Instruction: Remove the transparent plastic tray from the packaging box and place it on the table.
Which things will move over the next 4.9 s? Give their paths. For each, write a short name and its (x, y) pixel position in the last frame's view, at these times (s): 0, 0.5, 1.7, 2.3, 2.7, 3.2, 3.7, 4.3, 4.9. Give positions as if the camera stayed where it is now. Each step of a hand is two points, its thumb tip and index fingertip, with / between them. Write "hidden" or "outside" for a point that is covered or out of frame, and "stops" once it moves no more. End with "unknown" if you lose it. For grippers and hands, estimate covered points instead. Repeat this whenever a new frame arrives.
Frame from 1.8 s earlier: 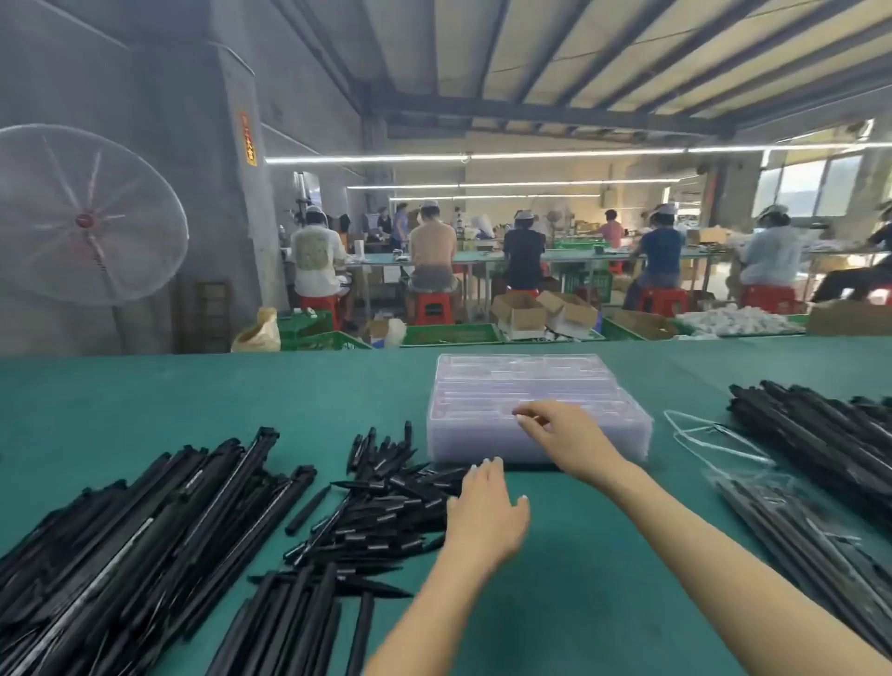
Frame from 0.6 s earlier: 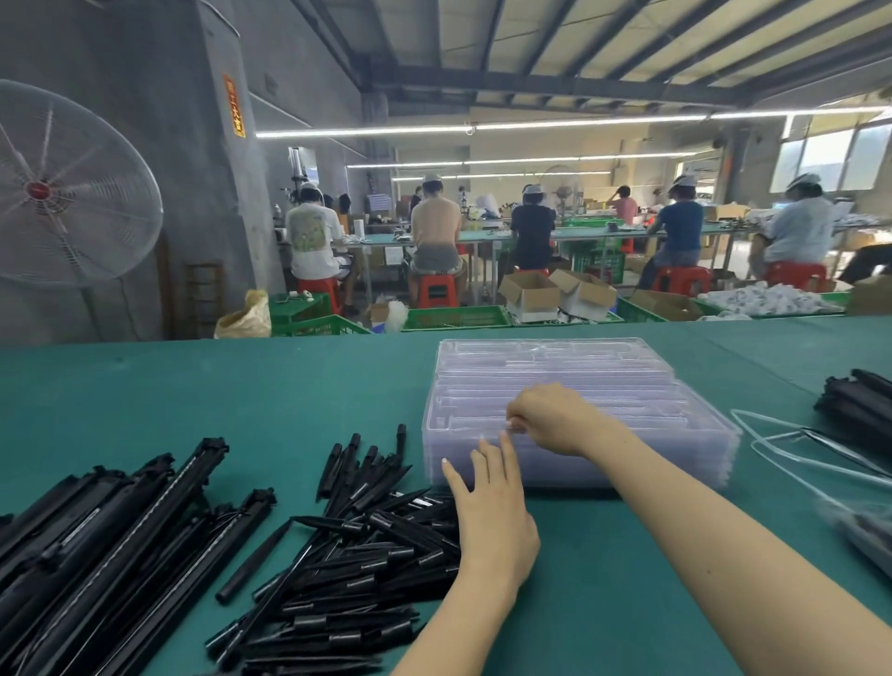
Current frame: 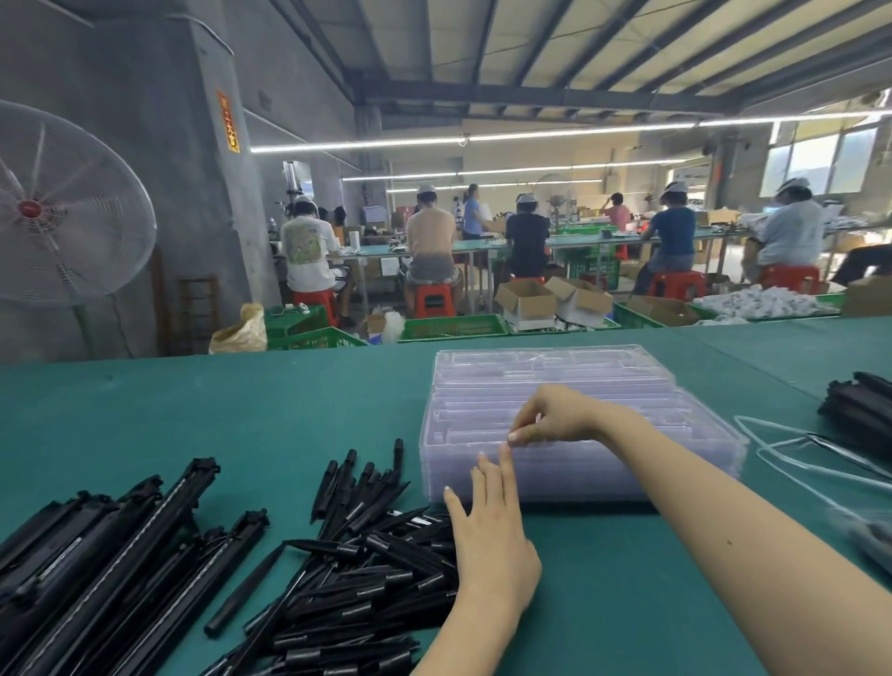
transparent plastic tray: (571, 394) (568, 398) (565, 394) (575, 356) (569, 388) (581, 342) (673, 267) (597, 437) (611, 443)
left hand: (511, 521)/(498, 443) (502, 510)/(496, 430) (497, 507)/(495, 429) (499, 522)/(504, 443) (512, 469)/(503, 418) (538, 488)/(522, 417) (517, 459)/(516, 400) (413, 448)/(484, 437) (417, 462)/(441, 443)
right hand: (506, 437)/(508, 444) (515, 429)/(515, 438) (536, 448)/(511, 437) (534, 323)/(513, 323) (513, 432)/(504, 422) (549, 324)/(532, 323) (640, 266)/(628, 274) (571, 509)/(556, 492) (478, 520)/(475, 525)

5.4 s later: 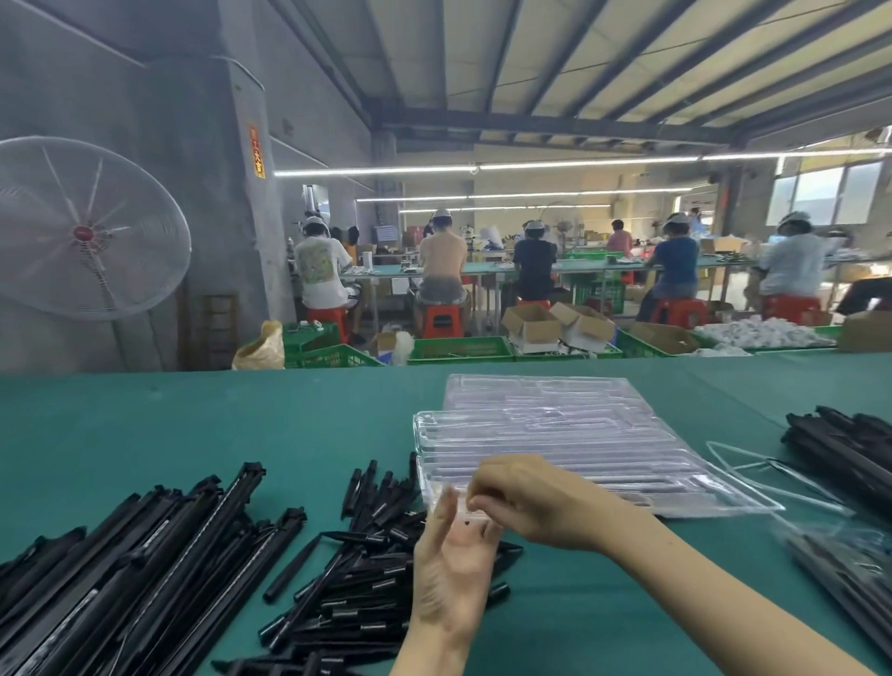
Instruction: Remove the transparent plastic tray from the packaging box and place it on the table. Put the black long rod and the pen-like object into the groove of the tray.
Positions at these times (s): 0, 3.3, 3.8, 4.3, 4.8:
transparent plastic tray: (578, 461) hidden hidden outside outside

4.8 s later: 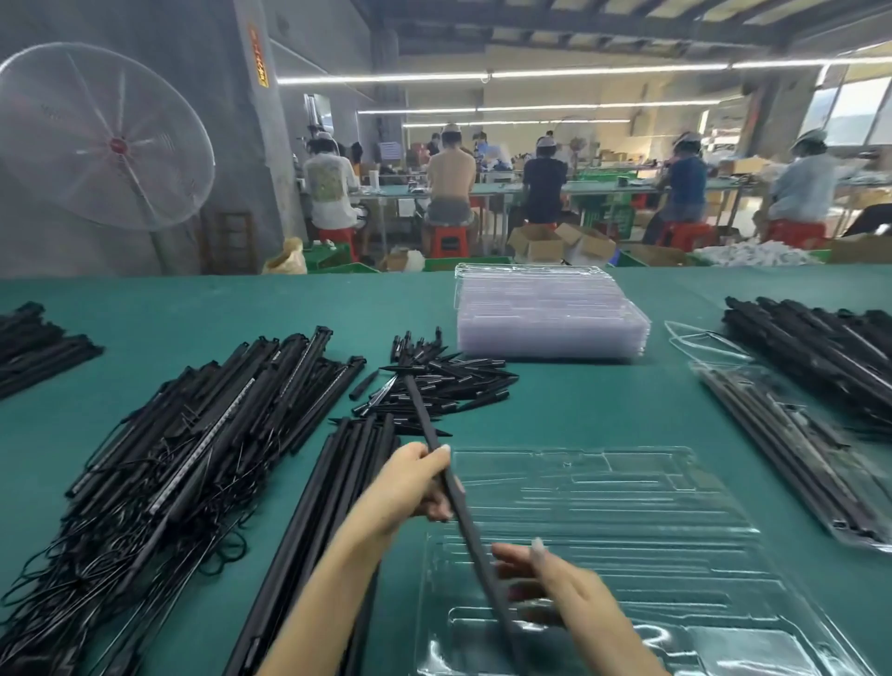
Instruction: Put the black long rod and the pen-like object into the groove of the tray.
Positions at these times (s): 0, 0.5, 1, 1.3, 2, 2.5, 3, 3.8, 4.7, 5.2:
transparent plastic tray: (599, 560) (599, 560) (599, 560) (599, 560) (599, 541) (551, 524) stops
long black rod: (463, 518) (535, 520) (559, 549) (564, 548) (583, 545) (555, 537) stops
black pen-like spike: hidden hidden hidden hidden hidden hidden (480, 398) (496, 418) (623, 561) (659, 524)
left hand: (449, 448)/(445, 466) (456, 503)/(448, 497) (485, 584)/(480, 553) (456, 580)/(474, 564) (428, 641)/(469, 581) (441, 557)/(478, 509) (448, 521)/(448, 551) (436, 617)/(437, 554) (553, 580)/(572, 536) (561, 597)/(578, 556)
right hand: (528, 541)/(480, 553) (627, 539)/(604, 524) (659, 524)/(644, 536) (677, 533)/(660, 544) (662, 559)/(643, 551) (625, 574)/(588, 547) (507, 425)/(486, 400) (511, 412)/(494, 396) (609, 572)/(632, 555) (648, 528)/(645, 514)

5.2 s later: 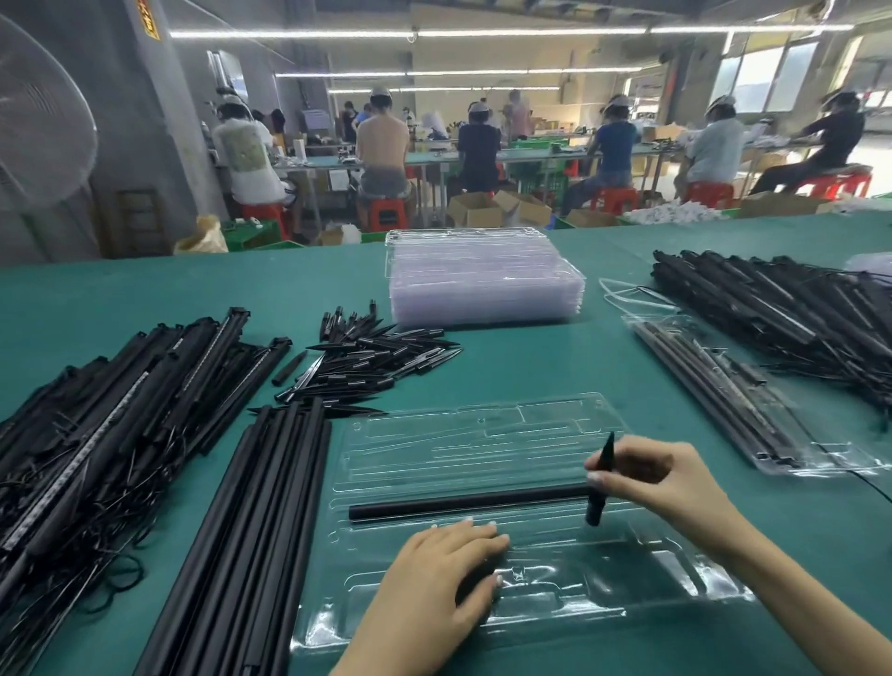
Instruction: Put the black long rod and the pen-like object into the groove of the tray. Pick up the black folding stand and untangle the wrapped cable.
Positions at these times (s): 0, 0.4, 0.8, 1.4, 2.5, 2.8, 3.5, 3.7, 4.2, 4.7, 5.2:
black pen-like spike: (601, 479) (560, 532) (561, 540) (560, 542) hidden hidden hidden hidden hidden hidden hidden
black folding stand with cable: hidden hidden hidden hidden (162, 401) (154, 393) (176, 351) (224, 321) (198, 374) (71, 375) (225, 303)
left hand: (507, 569)/(523, 523) (507, 573)/(515, 514) (508, 570)/(537, 528) (457, 526)/(482, 477) (143, 424)/(116, 396) (158, 412)/(131, 389) (61, 479)/(40, 498) (64, 514)/(56, 533) (51, 462)/(59, 493) outside (8, 531)/(5, 579)
right hand: (590, 485)/(586, 471) (547, 536)/(538, 517) (551, 538)/(545, 539) (553, 503)/(550, 532) (250, 440)/(234, 419) (109, 374)/(144, 394) (219, 271)/(205, 295) (285, 257)/(268, 277) (110, 323)/(121, 326) outside (180, 244)/(166, 259)

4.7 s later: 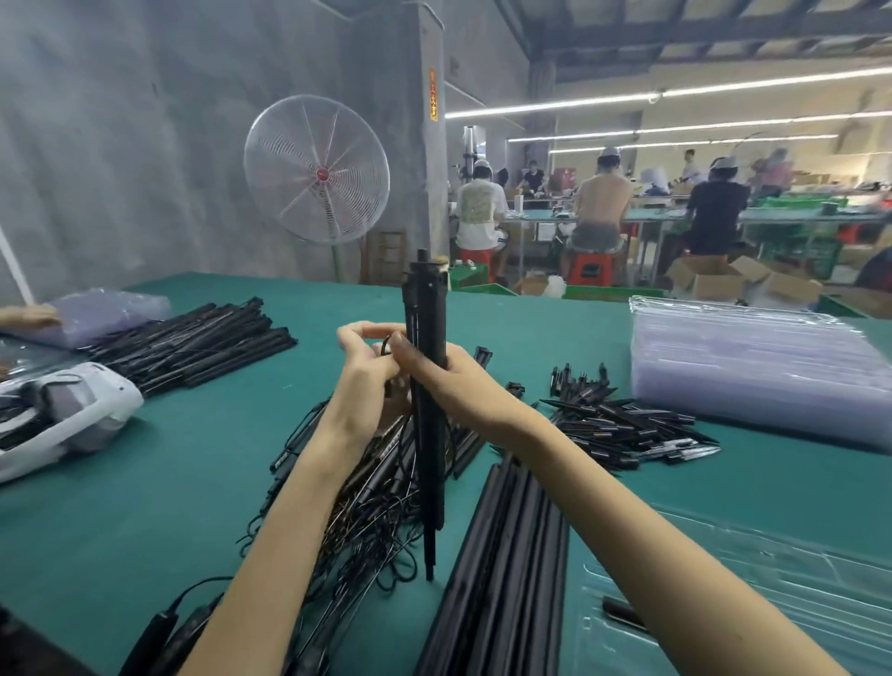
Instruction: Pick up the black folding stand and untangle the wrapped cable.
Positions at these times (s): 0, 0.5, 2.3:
black folding stand with cable: (428, 397) (535, 360) (403, 406)
left hand: (408, 346)/(391, 334) (379, 509)/(368, 545) (327, 427)/(323, 476)
right hand: (389, 341)/(363, 337) (518, 306)/(507, 317) (386, 410)/(391, 396)

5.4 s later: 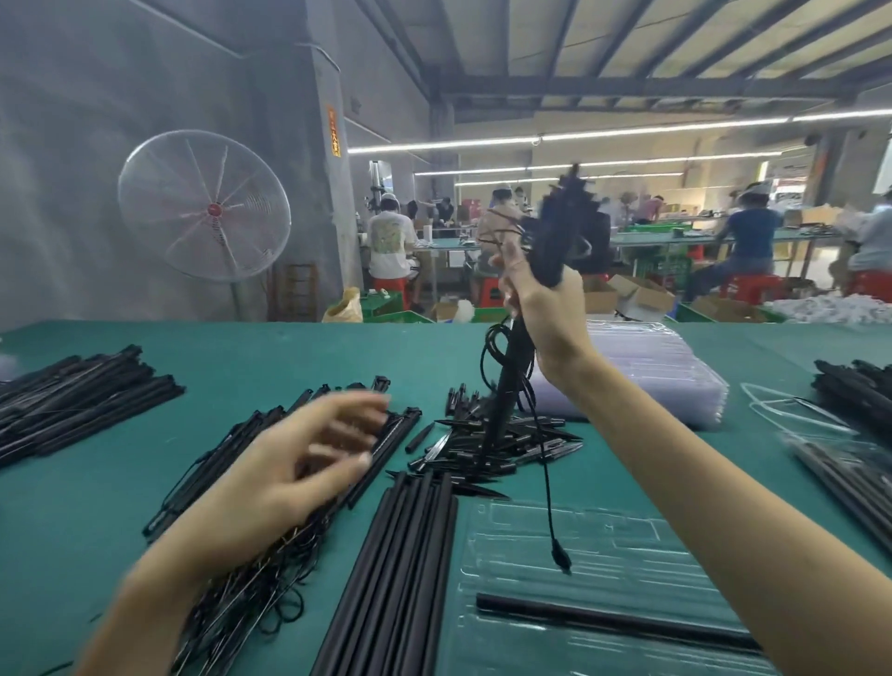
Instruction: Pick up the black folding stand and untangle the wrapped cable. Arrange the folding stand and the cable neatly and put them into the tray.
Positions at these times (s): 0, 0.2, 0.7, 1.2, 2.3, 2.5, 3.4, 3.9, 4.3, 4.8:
black folding stand with cable: (532, 314) (537, 331) (653, 442) (663, 462) (480, 428) (459, 425) (443, 411) (387, 403) (554, 537) (635, 627)
left hand: (383, 454)/(398, 398) (474, 398)/(478, 379) (515, 490)/(510, 464) (608, 468)/(590, 406) (378, 386)/(404, 380) (362, 391)/(381, 375) (336, 430)/(350, 431) (313, 423)/(320, 415) (451, 516)/(460, 517) (531, 602)/(511, 578)
right hand: (502, 248)/(491, 275) (467, 325)/(504, 349) (586, 445)/(630, 451) (564, 422)/(590, 426) (679, 495)/(672, 436) (663, 463)/(658, 427) (694, 386)/(685, 336) (845, 285)/(816, 356) unknown

